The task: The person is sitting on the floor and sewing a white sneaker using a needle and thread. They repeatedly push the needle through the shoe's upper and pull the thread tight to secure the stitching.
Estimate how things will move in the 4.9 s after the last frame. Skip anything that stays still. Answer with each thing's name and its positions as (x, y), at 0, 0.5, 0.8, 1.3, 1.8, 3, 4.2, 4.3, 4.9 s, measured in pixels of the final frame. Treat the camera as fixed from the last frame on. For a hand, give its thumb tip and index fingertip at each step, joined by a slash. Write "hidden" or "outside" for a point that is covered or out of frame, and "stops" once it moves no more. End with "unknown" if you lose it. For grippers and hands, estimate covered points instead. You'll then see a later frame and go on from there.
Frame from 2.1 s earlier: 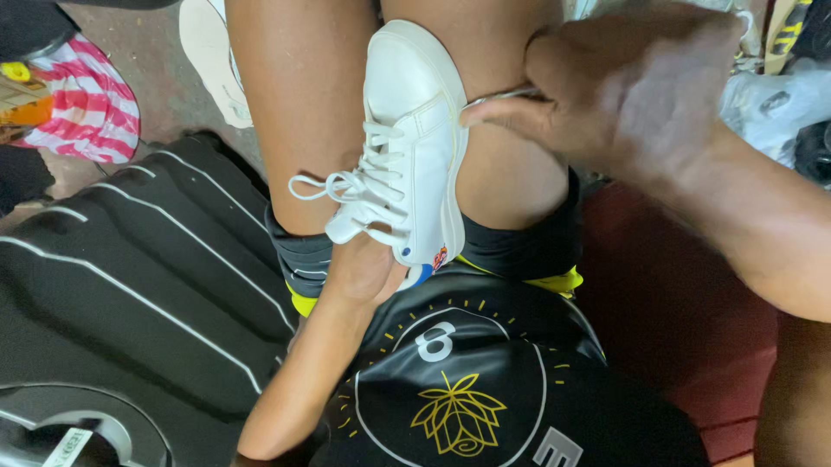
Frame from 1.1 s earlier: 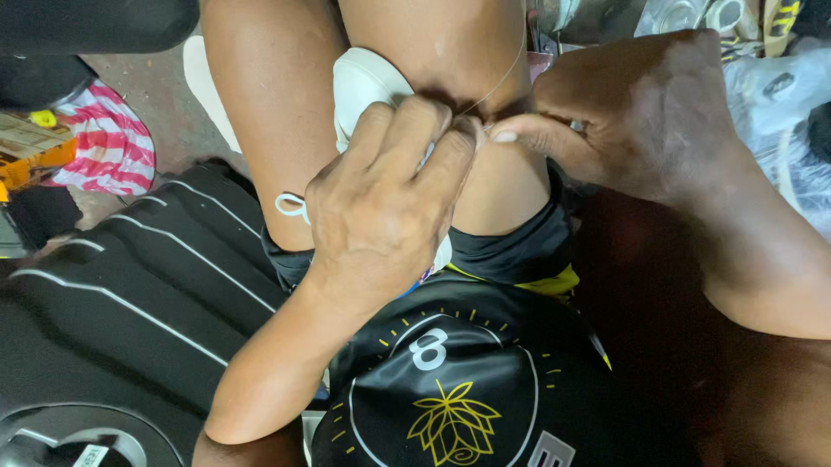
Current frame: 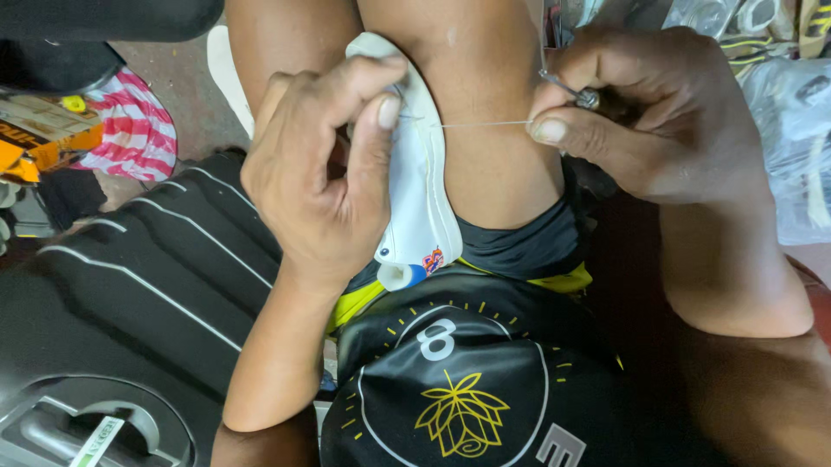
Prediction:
white lace-up sneaker: (413, 169) (402, 183) (406, 161) (405, 160) (399, 153) (406, 160) (396, 152) (394, 154) (383, 144)
brass-handled sewing awl: (582, 96) (594, 80) (537, 116) (545, 99) (555, 79) (493, 72) (484, 117) (488, 118) (420, 57)
thin white sewing thread: (480, 125) (480, 119) (457, 158) (458, 150) (491, 94) (370, 246) (468, 92) (463, 84) outside
left hand: (385, 97)/(371, 68) (385, 145)/(354, 50) (462, 168)/(439, 44) (476, 168)/(397, 17) (290, 224)/(257, 178) (325, 297)/(322, 324) (375, 211)/(369, 191) (379, 213)/(373, 188) (384, 210)/(405, 202)
right hand: (539, 124)/(548, 118) (541, 105)/(556, 115) (471, 145)/(490, 138) (518, 120)/(522, 83) (561, 71)/(536, 32) (426, 118)/(445, 23) (436, 140)/(461, 104) (445, 133)/(467, 120) (360, 48)/(408, 76)

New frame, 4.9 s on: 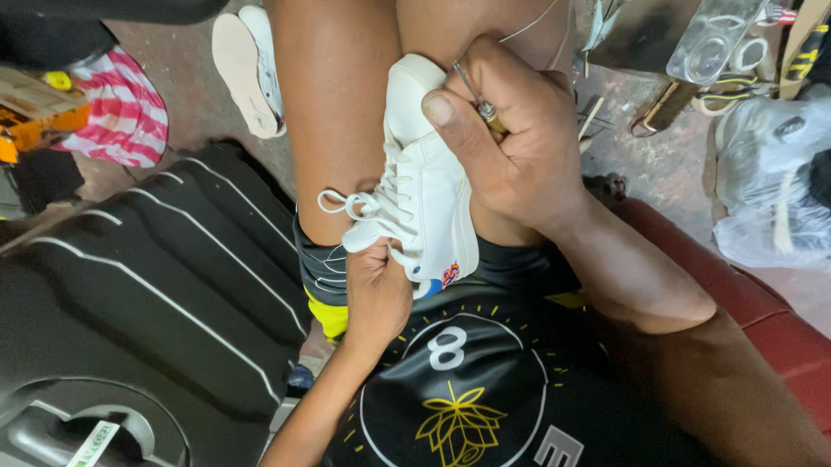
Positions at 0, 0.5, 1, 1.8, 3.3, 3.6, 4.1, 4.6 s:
white lace-up sneaker: (425, 179) (422, 181) (421, 193) (424, 198) (442, 186) (458, 170) (488, 146) (487, 143)
brass-handled sewing awl: (486, 110) (565, 99) (533, 164) (527, 161) (507, 135) (578, 129) (630, 124) (621, 148)
thin white sewing thread: (526, 29) (494, 115) (534, 107) (534, 107) (534, 107) (345, 284) (405, 250) (576, 98)
left hand: (405, 236)/(425, 228) (393, 269)/(415, 224) (407, 247)/(383, 186) (419, 251)/(396, 189) (435, 267)/(456, 240) (315, 277)/(336, 279) (401, 249)/(393, 244) (428, 235)/(446, 232)
right hand: (430, 96)/(467, 124) (553, 37)/(535, 73) (522, 168)/(506, 139) (525, 175)/(501, 133) (493, 133)/(512, 131) (544, 127)/(545, 128) (584, 109)/(586, 113) (582, 132)/(576, 132)

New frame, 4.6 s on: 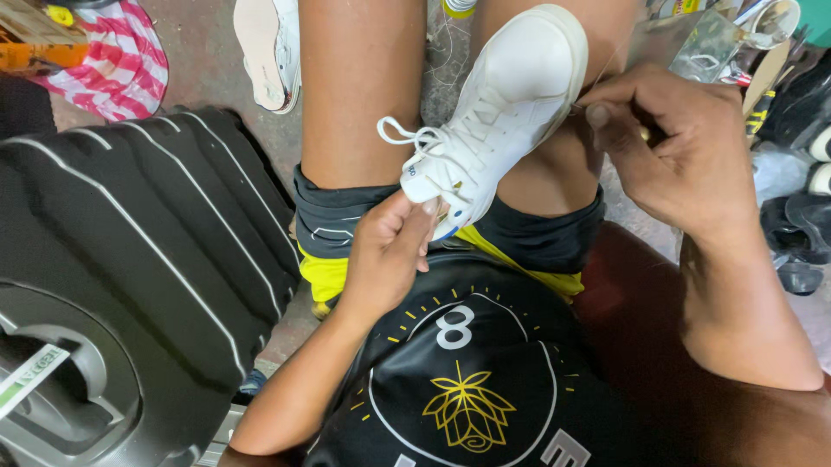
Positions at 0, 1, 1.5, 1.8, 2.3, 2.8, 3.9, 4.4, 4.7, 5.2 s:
white lace-up sneaker: (500, 119) (467, 144) (471, 142) (452, 143) (445, 148) (495, 137) (517, 141) (514, 120) (505, 124) (514, 122)
brass-handled sewing awl: (630, 126) (584, 135) (583, 132) (585, 128) (587, 122) (625, 166) (571, 156) (609, 172) (603, 155) (594, 127)
thin white sewing thread: (591, 80) hidden hidden hidden (558, 100) (541, 157) (558, 137) (556, 147) (563, 126) (554, 152)
left hand: (425, 211)/(443, 213) (463, 202)/(481, 162) (453, 204)/(473, 151) (438, 204)/(443, 166) (431, 207)/(439, 178) (447, 194)/(428, 160) (528, 141)/(532, 117) (539, 165)/(609, 49) (555, 177)/(573, 34) (529, 166)/(572, 69)
right hand: (594, 108)/(589, 107) (578, 147)/(575, 139) (567, 139)/(576, 125) (572, 141)/(575, 126) (557, 142)/(644, 127) (573, 171)/(644, 166) (526, 164)/(540, 140) (542, 172)/(554, 150) (593, 142)/(601, 120) (574, 150)/(578, 102)

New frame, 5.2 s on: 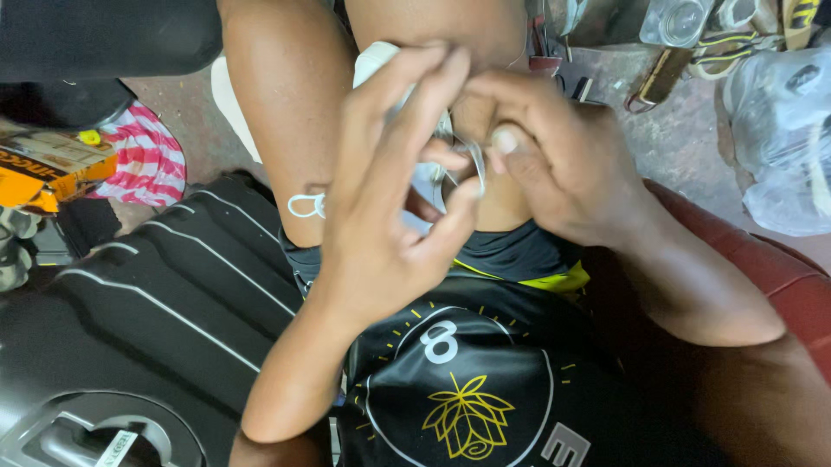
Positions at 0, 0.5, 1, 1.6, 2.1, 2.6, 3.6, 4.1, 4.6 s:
white lace-up sneaker: (403, 149) (392, 158) (407, 153) (407, 145) (398, 154) (395, 162) (377, 174) (374, 173) (384, 175)
brass-handled sewing awl: (516, 114) (497, 87) (518, 74) (499, 76) (523, 140) (507, 119) (527, 42) (496, 110) (462, 112)
thin white sewing thread: (474, 156) (499, 84) (358, 238) (497, 59) (451, 112) (448, 122) (432, 71) (463, 42) (463, 42)
left hand: (448, 179)/(425, 91) (367, 231)/(357, 231) (304, 290)/(306, 326) (411, 209)/(410, 205) (379, 209)/(389, 197) (387, 223)/(391, 187) (341, 239)/(346, 174) (356, 218)/(362, 156) (376, 214)/(354, 162)
right hand: (509, 140)/(499, 88) (434, 127)/(452, 35) (442, 110)/(461, 34) (442, 117)/(459, 46) (487, 198)/(470, 53) (451, 133)/(476, 122) outside/(496, 11) (482, 114)/(468, 79) (458, 128)/(425, 87)

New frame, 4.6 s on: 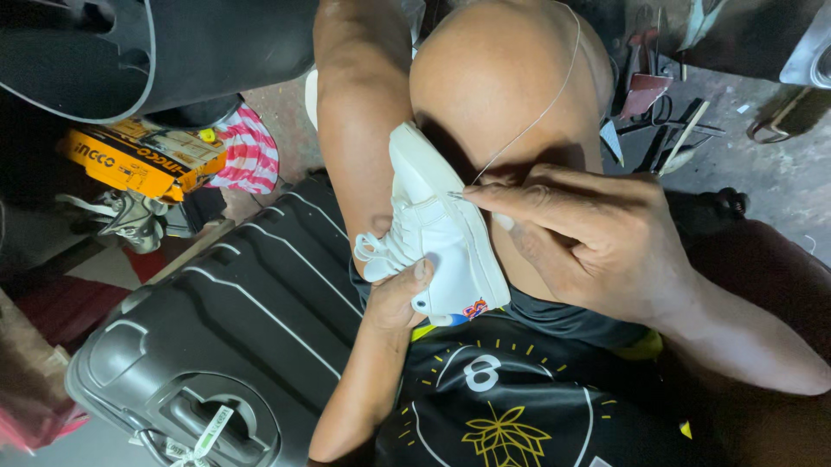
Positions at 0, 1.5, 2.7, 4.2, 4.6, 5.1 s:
white lace-up sneaker: (439, 231) (439, 207) (453, 217) (460, 244) (478, 235) (521, 188)
brass-handled sewing awl: (513, 208) (484, 178) (504, 197) hidden hidden (642, 299)
thin white sewing thread: (526, 130) (526, 130) hidden (387, 327) (450, 331) (580, 235)
left hand: (429, 268)/(412, 211) (472, 294)/(476, 243) (448, 309)/(468, 271) (409, 303)/(401, 301) (464, 279)/(472, 274) (485, 239)/(493, 222)
right hand: (508, 218)/(477, 187) (512, 182)/(480, 165) (500, 187)/(503, 178) (460, 252)/(471, 248) (460, 256)/(468, 249) (420, 283)/(426, 276)

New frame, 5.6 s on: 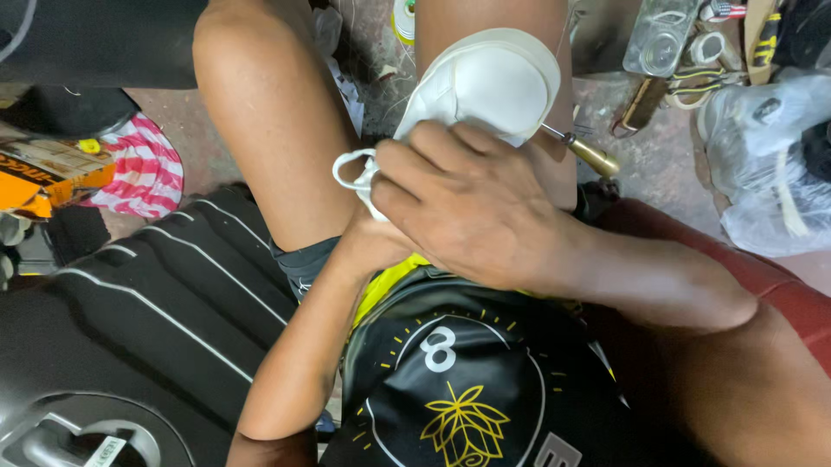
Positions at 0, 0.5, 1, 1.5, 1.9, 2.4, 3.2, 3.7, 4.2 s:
white lace-up sneaker: (467, 117) (441, 124) (411, 124) (413, 120) (409, 134) (406, 133) (403, 134) (398, 142) (421, 126)
brass-handled sewing awl: (584, 152) (584, 152) (538, 151) (520, 126) (507, 131) (507, 129) (503, 116) (567, 82) (550, 135)
thin white sewing thread: (524, 75) (524, 75) (524, 75) (524, 75) (524, 75) (524, 75) (527, 80) (511, 101) (501, 141)
left hand: (444, 226)/(441, 178) (425, 186)/(432, 158) (389, 161)/(399, 134) (379, 154)/(388, 129) (384, 150)/(391, 124) (382, 149)/(388, 121) (385, 175)/(389, 148) (355, 199)/(374, 176) (463, 197)/(453, 173)
right hand: (401, 231)/(395, 191) (370, 245)/(363, 181) (525, 155)/(520, 124) (519, 129)/(514, 108) (505, 134)/(497, 115) (505, 131)/(497, 112) (478, 135)/(527, 127) (555, 101)/(618, 107) (518, 142)/(573, 148)

